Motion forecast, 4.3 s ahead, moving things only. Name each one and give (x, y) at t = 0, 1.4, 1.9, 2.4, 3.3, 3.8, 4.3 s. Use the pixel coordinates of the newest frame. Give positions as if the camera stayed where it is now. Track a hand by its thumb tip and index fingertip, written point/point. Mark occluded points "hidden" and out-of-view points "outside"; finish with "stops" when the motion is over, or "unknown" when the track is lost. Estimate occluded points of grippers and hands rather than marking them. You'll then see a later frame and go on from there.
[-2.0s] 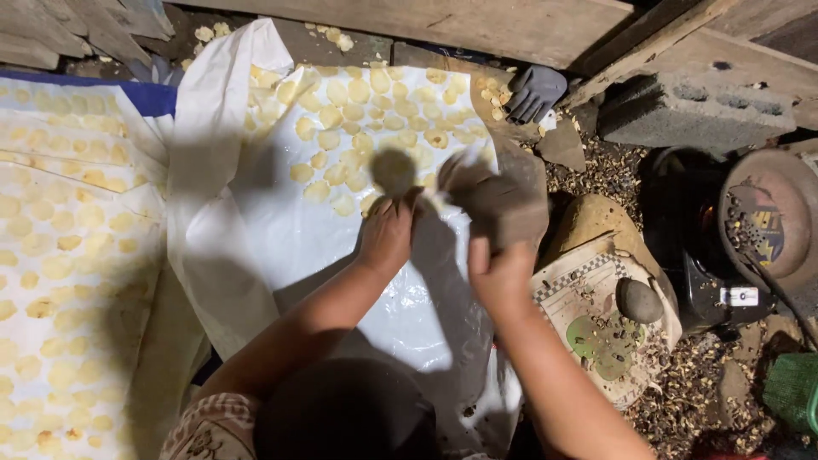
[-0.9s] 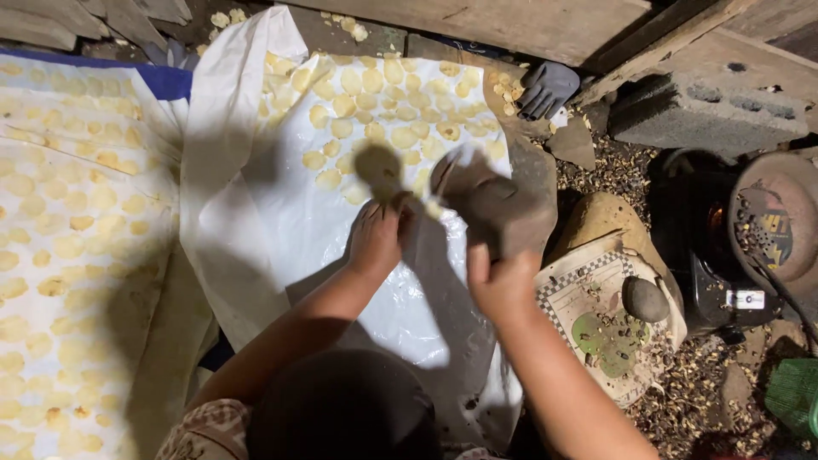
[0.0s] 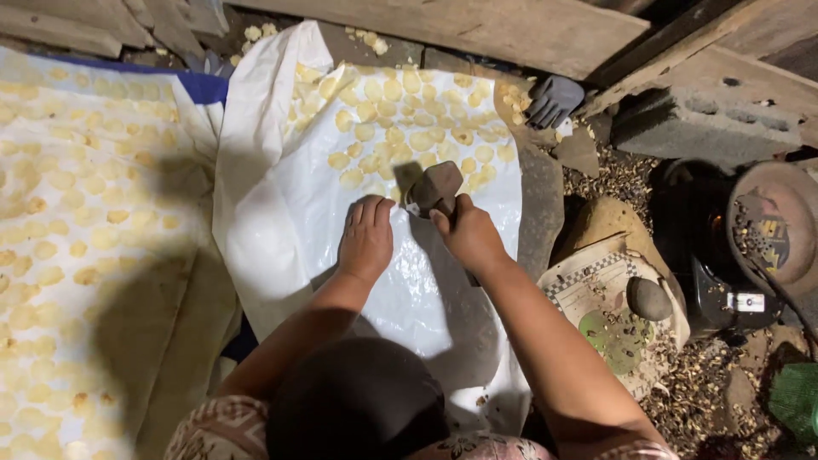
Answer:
hammer with brown handle: (438, 198) (467, 241) stops
perforated metal spatula: (762, 243) (762, 243) (743, 255) (746, 250) (744, 264) outside (812, 259)
wire skimmer with long handle: hidden outside outside outside (796, 202) (775, 216) (769, 245)
right hand: (436, 221)/(457, 217) (809, 344)/(807, 340) (761, 340)/(748, 333) outside (791, 349)/(785, 351) (813, 357)/outside (803, 360)/outside

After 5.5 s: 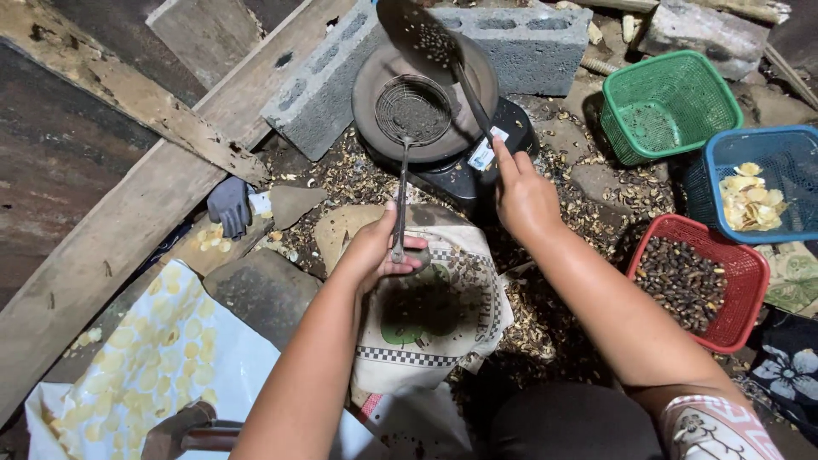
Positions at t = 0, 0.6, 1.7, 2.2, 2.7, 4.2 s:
perforated metal spatula: (428, 45) (677, 230) (680, 313) (704, 317) (704, 321) (470, 55)
wire skimmer with long handle: (412, 116) (407, 116) (407, 116) (407, 116) (407, 116) (384, 108)
left hand: (387, 200)/(405, 225) (248, 440)/(231, 394) outside/(239, 428) outside/(239, 421) (259, 459)/(249, 438) (370, 197)/(387, 204)
right hand: (505, 183)/(498, 139) (642, 377)/(666, 360) (705, 380)/(697, 384) (732, 420)/(732, 408) (727, 434)/(730, 425) (536, 141)/(539, 131)

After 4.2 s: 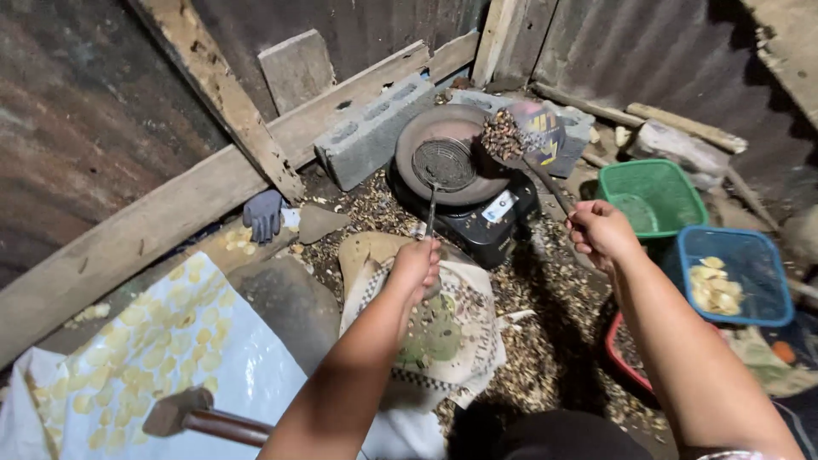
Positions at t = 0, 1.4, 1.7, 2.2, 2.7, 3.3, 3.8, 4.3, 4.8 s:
perforated metal spatula: (524, 141) (476, 150) (484, 145) (588, 213) (574, 218) stops
wire skimmer with long handle: (442, 169) (453, 125) (447, 128) (456, 172) (455, 170) (463, 164) (455, 165) stops
round grey stone: (430, 292) (430, 292) (430, 292) (430, 292) (430, 292) (430, 292) (416, 297) (521, 242) (421, 352)
cloth with checkered border and green print: (432, 330) (432, 330) (432, 330) (432, 330) (432, 330) (432, 330) (422, 352) (489, 324) (432, 336)
left hand: (425, 238)/(438, 246) (401, 209)/(417, 219) (399, 211)/(415, 221) (437, 246)/(451, 252) (410, 313)/(407, 305) (359, 337)/(348, 328) (360, 349)/(356, 346) (476, 296)/(477, 268) (361, 325)/(353, 311)
right hand: (572, 215)/(574, 208) (521, 217)/(521, 203) (518, 215)/(522, 206) (573, 287)/(585, 282) (478, 253)/(480, 240) (513, 255)/(508, 237) (426, 320)/(409, 297) (516, 267)/(530, 200) (435, 347)/(424, 343)

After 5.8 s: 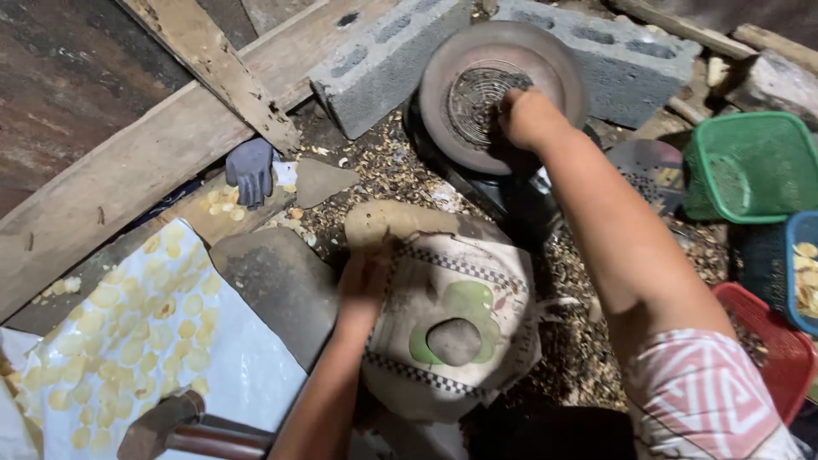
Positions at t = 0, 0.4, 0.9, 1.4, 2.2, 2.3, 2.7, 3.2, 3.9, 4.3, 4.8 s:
round grey stone: (454, 341) (454, 341) (454, 341) (453, 325) (438, 274) (446, 272) (440, 280) (447, 288) (436, 294) (410, 293) (422, 289)
left hand: (386, 260)/(378, 246) (397, 267)/(395, 249) (398, 236)/(417, 231) (416, 314)/(414, 300) (414, 314)/(416, 306) (423, 316)/(424, 309) (398, 321)/(398, 309) (410, 320)/(403, 310) (403, 305)/(398, 299) (403, 315)/(391, 307) (401, 308)/(393, 304)
right hand: (502, 119)/(512, 107) (489, 122)/(488, 102) (451, 229)/(436, 217) (447, 350)/(436, 320) (427, 296)/(437, 267) (435, 291)/(447, 266) (431, 309)/(434, 274) (437, 311)/(448, 284) (434, 316)/(428, 286) (411, 313)/(401, 284) (423, 314)/(417, 283)

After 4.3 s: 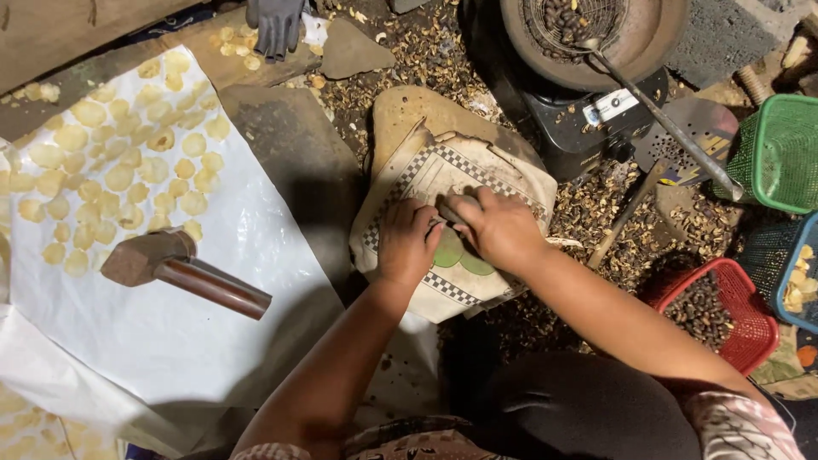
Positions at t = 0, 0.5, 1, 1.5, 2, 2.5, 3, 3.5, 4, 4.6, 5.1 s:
round grey stone: (455, 208) (466, 208) (450, 198) (451, 195) (437, 189) (443, 162) stops
left hand: (445, 226)/(438, 215) (442, 221)/(437, 214) (415, 235)/(419, 219) (423, 212)/(420, 183) (425, 234)/(406, 198) (424, 248)/(411, 210) (416, 265)/(421, 238) (452, 239)/(458, 233) (443, 214)/(446, 207) (444, 230)/(452, 222) (165, 196)/(186, 169)
right hand: (459, 224)/(457, 194) (469, 229)/(470, 199) (458, 215)/(456, 184) (448, 223)/(439, 198) (442, 213)/(443, 183) (456, 192)/(438, 167) (467, 210)/(471, 201) (482, 226)/(484, 217) (475, 241)/(480, 233) (475, 227)/(467, 225) (345, 240)/(331, 225)

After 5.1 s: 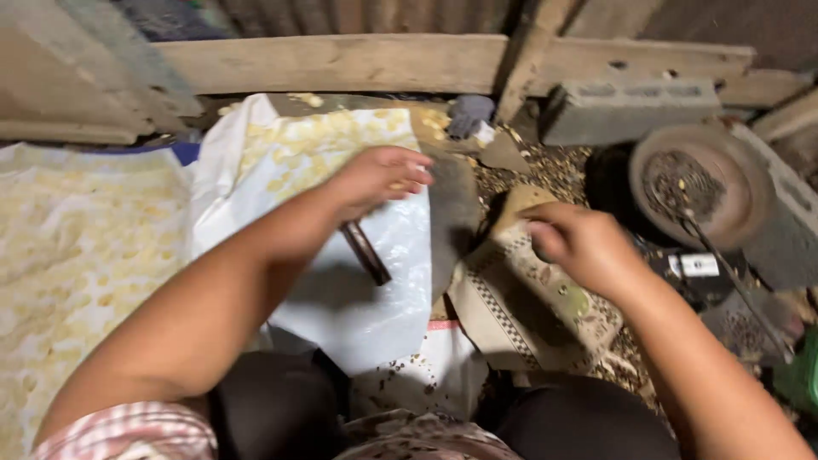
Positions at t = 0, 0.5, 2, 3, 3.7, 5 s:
hammer with brown handle: (360, 245) (347, 223) (423, 156) (421, 169) (397, 201) (431, 221)
left hand: (413, 171)/(425, 163) (307, 198)/(312, 198) (354, 191)/(351, 186) (355, 191)/(357, 185) (352, 195)/(352, 181) (380, 205)/(387, 201)
right hand: (533, 231)/(522, 221) (347, 241)/(364, 236) (415, 177)/(443, 175) (413, 190)/(440, 192) (394, 216)/(417, 215) (424, 240)/(446, 244)

